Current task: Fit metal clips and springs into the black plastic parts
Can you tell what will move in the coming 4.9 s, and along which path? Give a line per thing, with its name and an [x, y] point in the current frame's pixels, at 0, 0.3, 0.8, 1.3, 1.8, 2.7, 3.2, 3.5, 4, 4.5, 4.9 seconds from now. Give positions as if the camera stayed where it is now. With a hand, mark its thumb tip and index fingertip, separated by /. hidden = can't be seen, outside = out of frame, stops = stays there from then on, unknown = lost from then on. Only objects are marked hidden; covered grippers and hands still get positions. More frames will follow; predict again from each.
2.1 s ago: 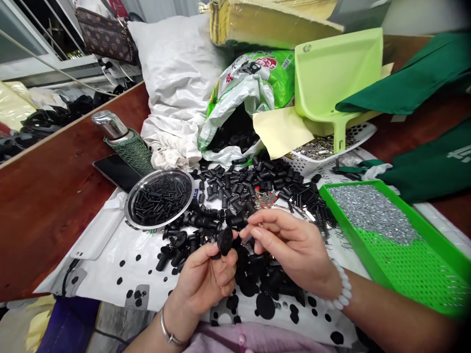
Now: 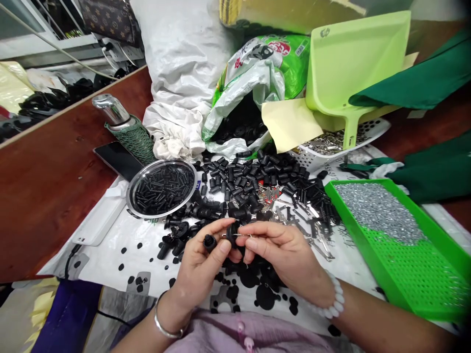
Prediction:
black plastic disc: [233, 234] [233, 238] [238, 241] [234, 241] [236, 245] [234, 247] [238, 242] [245, 251] [237, 260] [242, 249] [242, 258]
black plastic sleeve: [210, 241] [209, 240] [215, 240] [213, 251] [210, 253] [212, 251] [219, 245] [225, 249] [229, 251] [232, 253] [230, 258]
flat metal clip: [243, 235] [242, 239] hidden hidden hidden hidden [230, 239] [234, 240] hidden hidden hidden
left hand: [229, 241]/[231, 221] [225, 241]/[231, 227] [233, 241]/[236, 233] [228, 244]/[232, 241] [228, 248]/[231, 248] [231, 246]/[234, 246] [232, 244]/[234, 239] [227, 249]/[236, 234] [225, 256]/[240, 239] [234, 257]/[239, 228] [236, 266]/[238, 251]
right hand: [244, 239]/[237, 234] [249, 246]/[243, 244] [247, 243]/[237, 243] [246, 239]/[238, 236] [234, 262]/[228, 229] [240, 252]/[235, 245] [248, 244]/[244, 242] [257, 253]/[251, 248] [248, 267]/[238, 266] [251, 250]/[246, 250] [249, 272]/[233, 240]

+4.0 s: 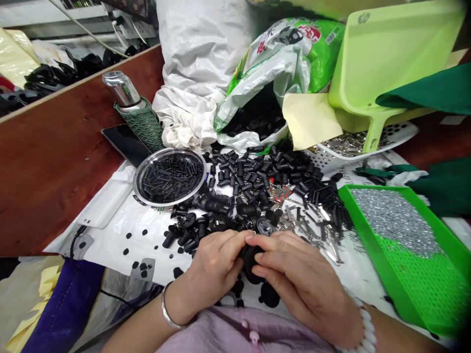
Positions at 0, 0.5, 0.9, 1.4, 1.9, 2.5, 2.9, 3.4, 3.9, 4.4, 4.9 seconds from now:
black plastic disc: [250, 257] [256, 246] [255, 255] [255, 263] [258, 266] [258, 259] [260, 248] [259, 245] [260, 253] [261, 249] hidden
black plastic sleeve: [240, 247] [245, 249] [240, 253] [241, 263] [244, 266] [245, 258] [252, 252] hidden hidden hidden hidden
left hand: [235, 251]/[253, 236] [247, 254]/[252, 225] [248, 263]/[249, 247] [242, 271]/[250, 265] [245, 272]/[253, 269] [245, 264]/[254, 254] [249, 259]/[254, 245] [250, 251]/[255, 236] [254, 264]/[257, 246] [253, 263]/[256, 247] [224, 214]/[230, 191]
right hand: [264, 266]/[255, 264] [266, 248]/[261, 248] [262, 270]/[248, 236] [268, 271]/[250, 250] [269, 276]/[252, 251] [262, 271]/[253, 243] [261, 252]/[256, 246] [255, 232]/[267, 257] [257, 251]/[271, 277] [255, 253]/[265, 265] [300, 192]/[292, 202]

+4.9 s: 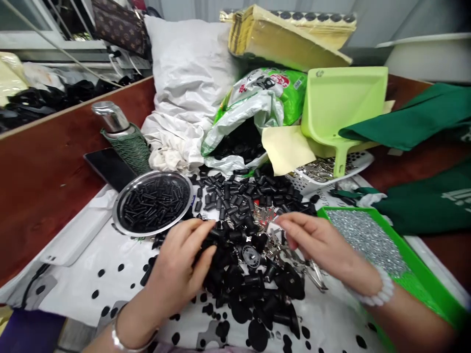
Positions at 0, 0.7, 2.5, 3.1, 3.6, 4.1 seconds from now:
black plastic disc: hidden hidden hidden hidden [275, 221] [285, 251]
flat metal clip: hidden hidden hidden hidden [320, 256] [300, 268]
left hand: [209, 246]/[214, 221] [191, 217]/[195, 204] [242, 158]/[237, 157] [255, 155]/[252, 151] [272, 221]/[264, 219] [286, 254]/[270, 248]

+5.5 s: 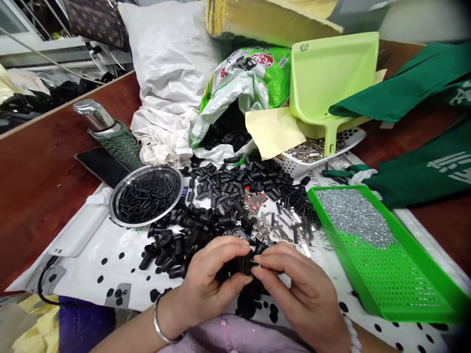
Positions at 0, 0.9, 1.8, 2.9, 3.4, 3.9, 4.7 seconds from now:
black plastic disc: [245, 263] [247, 263] [243, 266] [239, 266] [243, 259] [237, 258] [236, 249]
flat metal clip: [255, 262] [250, 258] hidden [245, 264] hidden hidden hidden
left hand: [245, 277]/[249, 252] [241, 277]/[252, 256] [243, 274]/[252, 252] [228, 265]/[244, 250] [230, 259]/[241, 252] [226, 253]/[240, 246] [233, 248]/[247, 244]
right hand: [260, 271]/[256, 267] [252, 262]/[257, 273] [255, 276]/[245, 273] [250, 267]/[243, 263] [243, 273]/[240, 241] [239, 276]/[236, 238] [248, 249]/[241, 245]

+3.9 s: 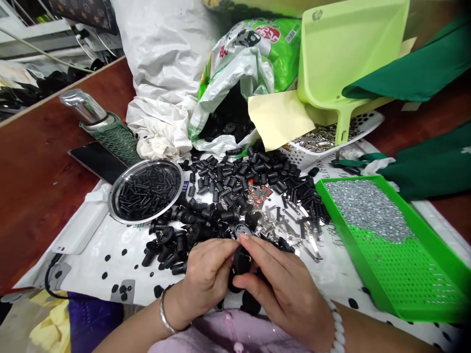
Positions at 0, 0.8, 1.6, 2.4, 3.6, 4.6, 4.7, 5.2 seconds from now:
black plastic disc: [241, 260] [240, 249] [265, 232] [239, 265] [227, 249] [204, 239] [200, 232] hidden
black plastic sleeve: hidden hidden [204, 180] [228, 253] [215, 247] hidden hidden hidden
left hand: [229, 253]/[244, 246] [236, 248]/[252, 243] [207, 186]/[211, 177] [221, 248]/[229, 244] [218, 248]/[220, 240] [194, 231]/[203, 225] [190, 224]/[197, 216] [215, 214]/[215, 200]
right hand: [243, 280]/[239, 239] [253, 249]/[245, 246] [279, 237]/[275, 225] [259, 265]/[243, 266] [232, 258]/[221, 237] [261, 211]/[259, 201] [279, 192]/[278, 187] [276, 206]/[276, 208]

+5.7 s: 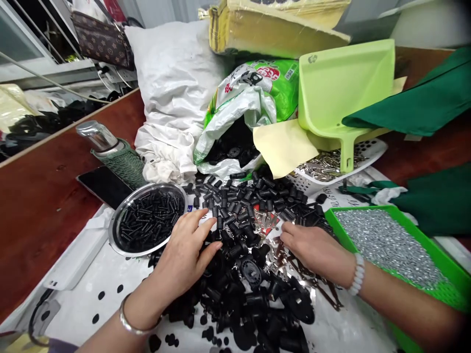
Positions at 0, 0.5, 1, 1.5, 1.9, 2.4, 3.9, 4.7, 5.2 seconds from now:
black plastic disc: hidden hidden hidden hidden [242, 237] [239, 263] [259, 304] [258, 304] [250, 301]
flat metal clip: hidden hidden hidden hidden [288, 241] [277, 263] hidden [265, 304] [257, 301]
left hand: [216, 240]/[217, 220] [226, 183]/[223, 178] [244, 161]/[242, 157] [239, 151]/[235, 154] [240, 226]/[243, 230] [232, 252]/[249, 249] [258, 297]/[266, 294] [262, 301]/[264, 325] [249, 315]/[252, 324]
right hand: [294, 238]/[286, 245] [294, 240]/[278, 245] [297, 247]/[285, 248] [302, 241]/[299, 249] [304, 257]/[284, 237] [286, 270]/[276, 262] [283, 335]/[266, 327] [267, 302]/[265, 308] [261, 303]/[260, 304]

